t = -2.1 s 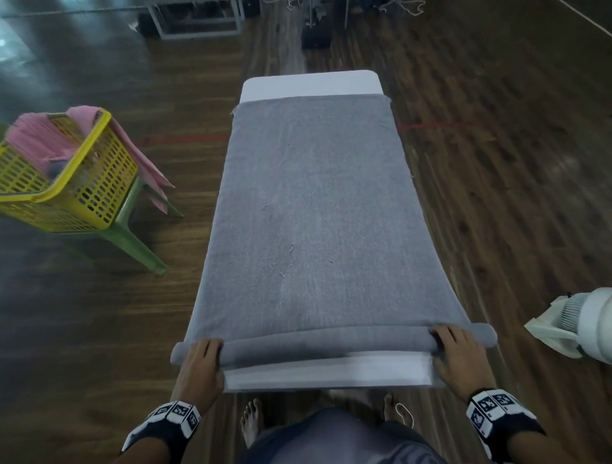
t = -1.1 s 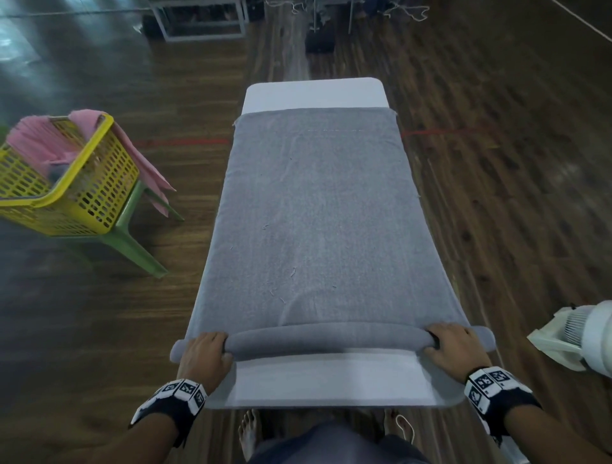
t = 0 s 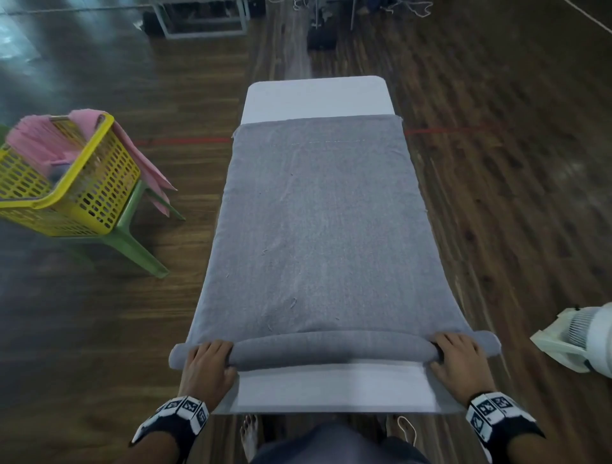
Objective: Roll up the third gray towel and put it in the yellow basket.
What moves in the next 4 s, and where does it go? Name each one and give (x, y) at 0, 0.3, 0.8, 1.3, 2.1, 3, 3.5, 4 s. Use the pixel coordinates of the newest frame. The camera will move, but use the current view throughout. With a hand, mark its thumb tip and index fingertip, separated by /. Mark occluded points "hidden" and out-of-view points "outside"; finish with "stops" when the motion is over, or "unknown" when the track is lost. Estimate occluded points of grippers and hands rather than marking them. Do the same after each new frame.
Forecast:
gray towel: (325, 241) (324, 236) (325, 234) (325, 246) (327, 271) (326, 257) (325, 253) (327, 259)
left hand: (231, 371)/(234, 357) (234, 351)/(235, 334) (233, 353)/(238, 326) (228, 372)/(235, 350) (231, 400)/(237, 384) (239, 379)/(240, 347) (238, 363)/(241, 334) (243, 366)/(245, 334)
right hand: (433, 375)/(431, 354) (424, 347)/(426, 325) (416, 338)/(421, 316) (419, 359)/(419, 341) (431, 388)/(429, 372) (423, 361)/(421, 340) (419, 356)/(414, 329) (409, 348)/(416, 323)

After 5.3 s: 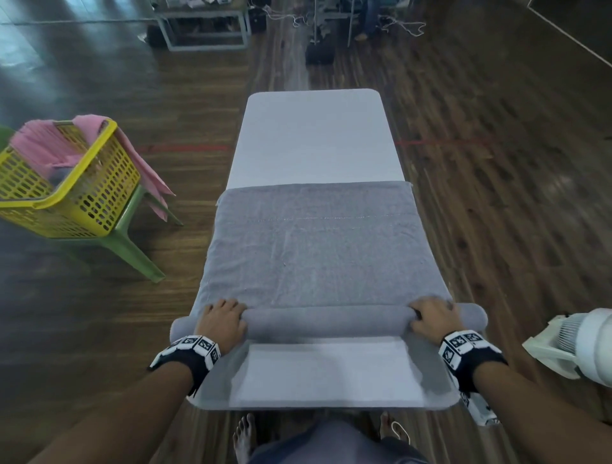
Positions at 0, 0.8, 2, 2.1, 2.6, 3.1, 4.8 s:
gray towel: (322, 266) (324, 282) (326, 297) (327, 310) (328, 304) (326, 269) hidden
left hand: (245, 317)/(245, 309) (241, 331)/(241, 318) (253, 330)/(247, 315) (248, 336)/(244, 324) (250, 317)/(247, 299) (243, 265)/(237, 245) unknown
right hand: (411, 320)/(404, 305) (414, 330)/(408, 317) (397, 329)/(397, 307) (408, 334)/(402, 316) (405, 316)/(400, 294) (399, 261)/(396, 243) unknown

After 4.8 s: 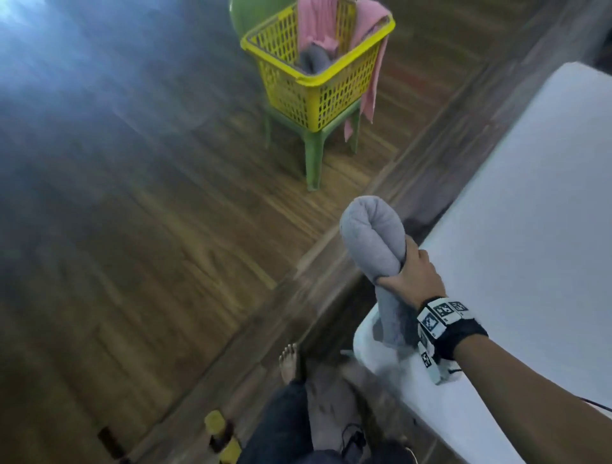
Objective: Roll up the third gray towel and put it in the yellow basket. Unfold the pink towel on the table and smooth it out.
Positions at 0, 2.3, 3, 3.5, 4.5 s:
pink towel: (372, 27) (372, 27) (372, 27) (363, 44) outside

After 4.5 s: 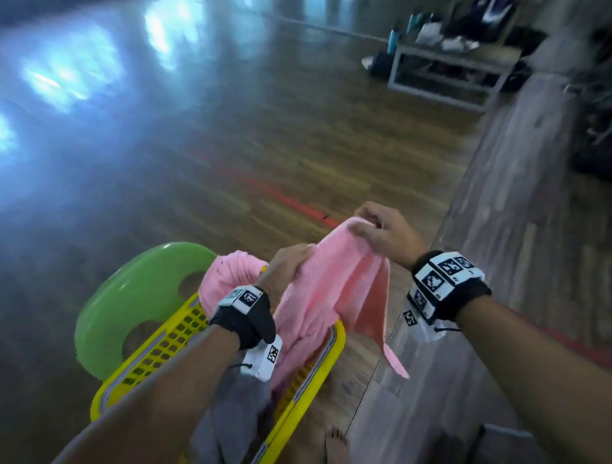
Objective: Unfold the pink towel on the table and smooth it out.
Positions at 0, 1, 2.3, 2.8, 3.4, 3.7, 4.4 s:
pink towel: (333, 292) hidden outside outside outside outside outside

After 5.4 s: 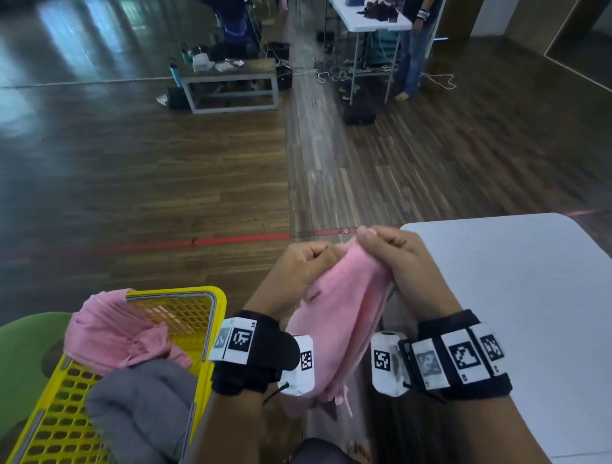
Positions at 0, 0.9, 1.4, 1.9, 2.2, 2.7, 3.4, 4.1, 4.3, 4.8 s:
pink towel: (339, 320) (339, 314) (337, 306) (342, 301) (343, 300) (338, 319) (347, 302) (349, 304) (346, 303) (341, 293)
left hand: (347, 247)/(346, 272) (337, 224)/(344, 241) (335, 224)/(332, 247) (337, 224)/(334, 249) (344, 230)/(340, 253) (338, 215)/(330, 239) (331, 210)/(335, 212) (329, 221)/(332, 238) (339, 221)/(338, 242) (328, 212)/(321, 242)
right hand: (358, 232)/(358, 260) (344, 237)/(338, 254) (351, 224)/(342, 242) (367, 212)/(362, 234) (370, 207)/(355, 221) (346, 248)/(338, 258) (354, 225)/(343, 225) (360, 202)/(356, 219) (370, 192)/(386, 231) (379, 186)/(375, 216)

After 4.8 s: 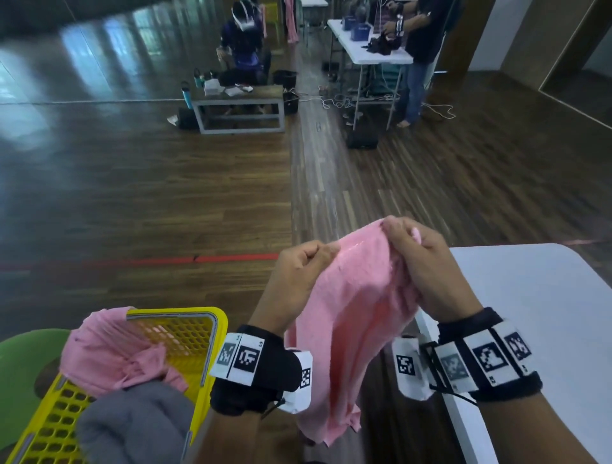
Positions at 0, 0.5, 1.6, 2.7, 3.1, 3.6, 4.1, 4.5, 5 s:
pink towel: (349, 323) (333, 334) (339, 308) (392, 161) (451, 96) (467, 173) (516, 300) (524, 306) (547, 343)
left hand: (338, 243)/(330, 272) (330, 225)/(308, 256) (328, 229)/(301, 254) (398, 54)/(374, 71) (436, 23)/(422, 38) (423, 141)/(411, 151) (521, 327)/(502, 330) (474, 333)/(483, 313) (554, 457)/(557, 441)
right hand: (388, 220)/(382, 248) (350, 239)/(342, 256) (374, 219)/(369, 225) (413, 43)/(416, 55) outside/(506, 13) (541, 139)/(543, 154) outside (560, 321)/(569, 308) outside

